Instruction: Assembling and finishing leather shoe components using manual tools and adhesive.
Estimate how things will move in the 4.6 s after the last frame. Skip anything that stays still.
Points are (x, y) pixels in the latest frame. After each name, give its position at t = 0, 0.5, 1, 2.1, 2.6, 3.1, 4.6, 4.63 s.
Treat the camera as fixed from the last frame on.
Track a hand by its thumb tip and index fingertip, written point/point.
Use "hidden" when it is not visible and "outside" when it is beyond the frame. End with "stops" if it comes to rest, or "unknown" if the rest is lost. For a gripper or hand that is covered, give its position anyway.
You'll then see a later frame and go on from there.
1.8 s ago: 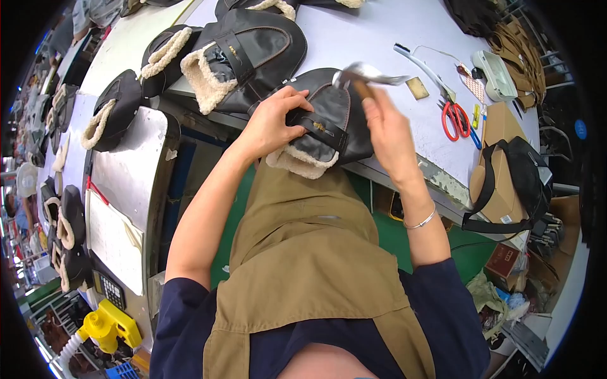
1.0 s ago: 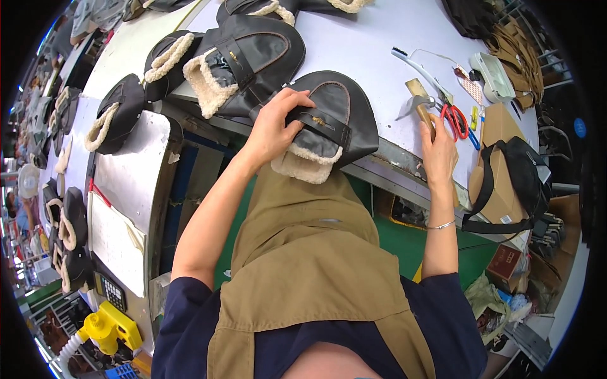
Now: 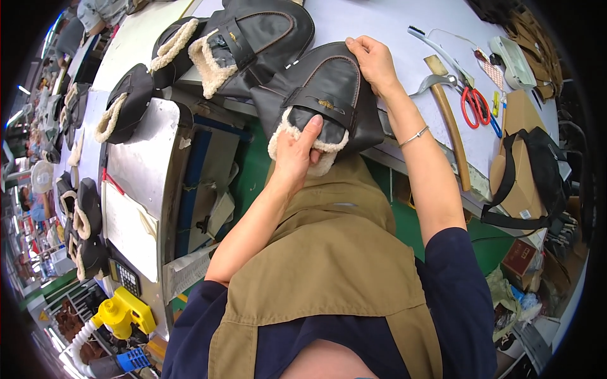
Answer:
black fleece-trimmed shoe upper with gold ornament: (322, 97) (298, 115) (295, 116) (354, 41) (365, 30) (380, 44) stops
black fleece-trimmed shoe upper with gold ornament: (249, 42) (249, 42) (249, 42) (249, 42) (249, 33) (268, 50) (273, 46) (274, 46)
left hand: (320, 117)/(323, 130) (282, 125)/(289, 129) (264, 124)/(274, 119) (253, 108)/(251, 101) (236, 82)/(230, 73) (297, 99)/(283, 86) (302, 130)/(304, 130) (295, 123)/(298, 122)
right hand: (345, 39)/(346, 50) (328, 83)/(316, 44) (301, 138)/(268, 113) (359, 95)/(367, 76) (382, 60)/(387, 34) (316, 116)/(294, 80) (307, 96)/(291, 69) (309, 95)/(292, 68)

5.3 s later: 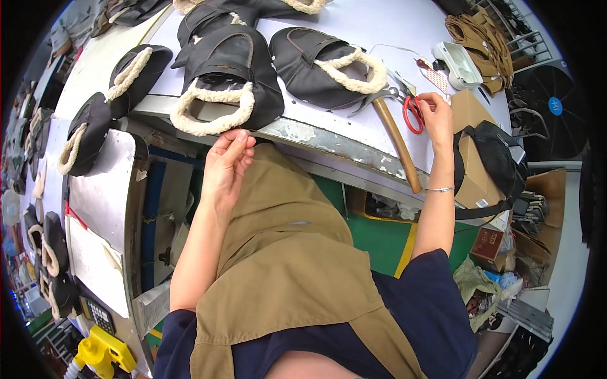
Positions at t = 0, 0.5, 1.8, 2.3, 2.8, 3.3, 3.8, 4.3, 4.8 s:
black fleece-trimmed shoe upper with gold ornament: (322, 66) (322, 66) (322, 66) (322, 66) (322, 66) (322, 66) (321, 64) outside (126, 83)
black fleece-trimmed shoe upper with gold ornament: (228, 78) (228, 78) (228, 78) (228, 78) (228, 78) (228, 78) (226, 77) (36, 93) (84, 132)
blue thread snips: (436, 123) (437, 121) (266, 126) (267, 125) (273, 125) (427, 116) (427, 140) stops
right hand: (423, 98)/(422, 93) (445, 122)/(441, 115) (265, 127)/(270, 121) (262, 127)/(268, 121) (268, 130)/(273, 125) (419, 112)/(424, 109) (365, 90)/(370, 73) outside (122, 98)/(107, 86)

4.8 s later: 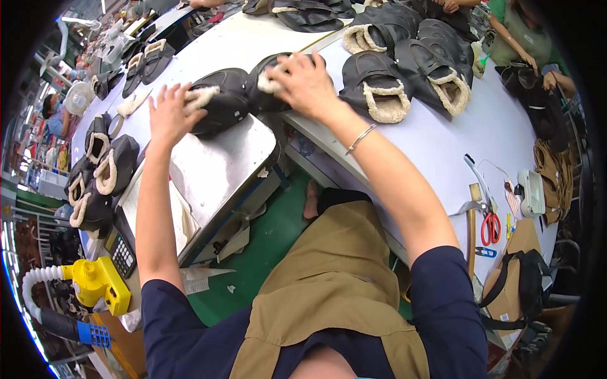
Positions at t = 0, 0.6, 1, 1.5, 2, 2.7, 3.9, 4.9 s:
black fleece-trimmed shoe upper with gold ornament: (280, 81) (290, 79) (290, 79) (290, 79) (290, 79) (290, 79) (299, 81) (294, 82)
black fleece-trimmed shoe upper: (376, 83) (376, 83) (370, 82) (372, 111) (364, 130) stops
black fleece-trimmed shoe upper: (432, 74) (432, 74) (431, 72) (433, 133) (430, 130) (426, 127) (425, 122) (425, 122)
black fleece-trimmed shoe upper: (296, 86) (296, 86) (296, 86) (296, 86) (296, 86) (296, 86) (305, 95) (284, 94)
left hand: (204, 116)/(191, 91) (340, 155)/(353, 133) (376, 128)/(379, 109) (380, 158)/(366, 153) (315, 93)/(315, 76) (251, 65)/(245, 68) (306, 117)/(292, 81) (285, 108)/(278, 78)
right hand: (280, 95)/(273, 74) (437, 116)/(439, 102) (443, 111)/(447, 104) (433, 149)/(445, 152) (428, 163)/(439, 170) (428, 160)/(440, 166) (499, 224)/(502, 211) (486, 258)/(489, 246)

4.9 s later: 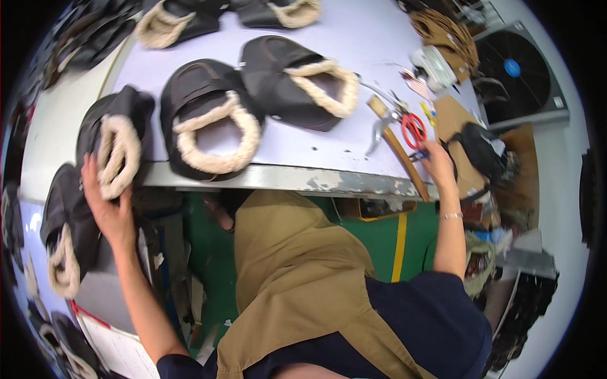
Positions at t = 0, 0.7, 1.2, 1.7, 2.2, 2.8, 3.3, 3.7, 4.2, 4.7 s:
black fleece-trimmed shoe upper with gold ornament: (114, 137) (119, 120) (121, 123) (126, 117) (122, 120) (119, 123) (118, 126) (119, 121) (123, 120) (117, 124)
blue thread snips: (418, 155) (417, 48) (82, 146) (83, 151) (81, 145) (79, 137) (77, 139) (72, 116) (95, 99) (93, 102)
black fleece-trimmed shoe upper: (112, 165) (132, 124) hidden hidden hidden hidden hidden hidden (139, 117) (135, 117)
left hand: (125, 178)/(94, 156) (157, 141)/(106, 122) (129, 147)/(99, 155) (114, 149)/(117, 145) (117, 147)/(110, 141) (116, 146)/(109, 141) (118, 147)/(110, 143) (118, 147)/(111, 140) (107, 149)/(112, 143) (106, 151)/(111, 143)
right hand: (426, 160)/(422, 148) (414, 50)/(416, 33) (106, 120)/(100, 108) (114, 123)/(108, 111) (107, 121)/(102, 109) (103, 113)/(103, 102) (100, 113)/(99, 104) (99, 90)/(101, 80) (117, 78)/(118, 77) (113, 88)/(113, 88)

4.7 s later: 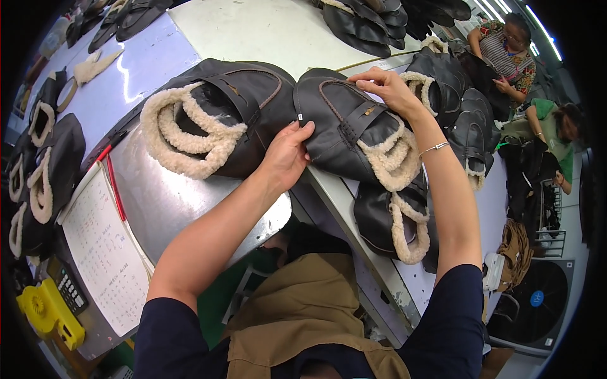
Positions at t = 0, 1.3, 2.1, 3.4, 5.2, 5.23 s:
blue thread snips: (357, 83) hidden (469, 299) stops
black fleece-trimmed shoe upper: (391, 220) (391, 220) (405, 227) stops
black fleece-trimmed shoe upper: (392, 157) (371, 158) stops
left hand: (312, 120)/(319, 119) (284, 166)/(275, 139) (386, 268)/(395, 249) (399, 258)/(393, 250) (395, 260)/(393, 256) (395, 266)/(394, 261)
right hand: (356, 85)/(350, 81) (473, 266)/(478, 257) (409, 264)/(417, 256) (418, 255)/(410, 257) (406, 269)/(407, 252) (407, 267)/(408, 251)

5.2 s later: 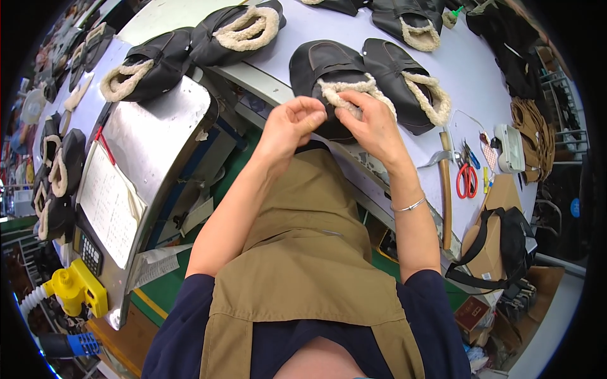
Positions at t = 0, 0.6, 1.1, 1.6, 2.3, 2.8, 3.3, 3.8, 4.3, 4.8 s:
black fleece-trimmed shoe upper: (333, 81) (334, 79) (336, 81) (335, 78) (335, 79) (337, 81) (326, 105) (329, 107) (326, 112) (327, 120)
left hand: (323, 111)/(322, 109) (328, 102)/(321, 100) (314, 128)/(314, 130) (345, 108)/(346, 97) (338, 101)/(334, 101) (285, 141)/(282, 137) (304, 103)/(317, 107) (314, 107)/(325, 109) (293, 99)/(306, 104) (306, 132)/(306, 122)
right hand: (340, 111)/(339, 98) (341, 104)/(341, 97) (350, 95)/(345, 92) (379, 100)/(369, 92) (352, 121)/(351, 104) (347, 121)/(354, 106) (327, 160)/(344, 156) (336, 156)/(334, 145) (313, 164)/(314, 128) (319, 141)/(315, 127)

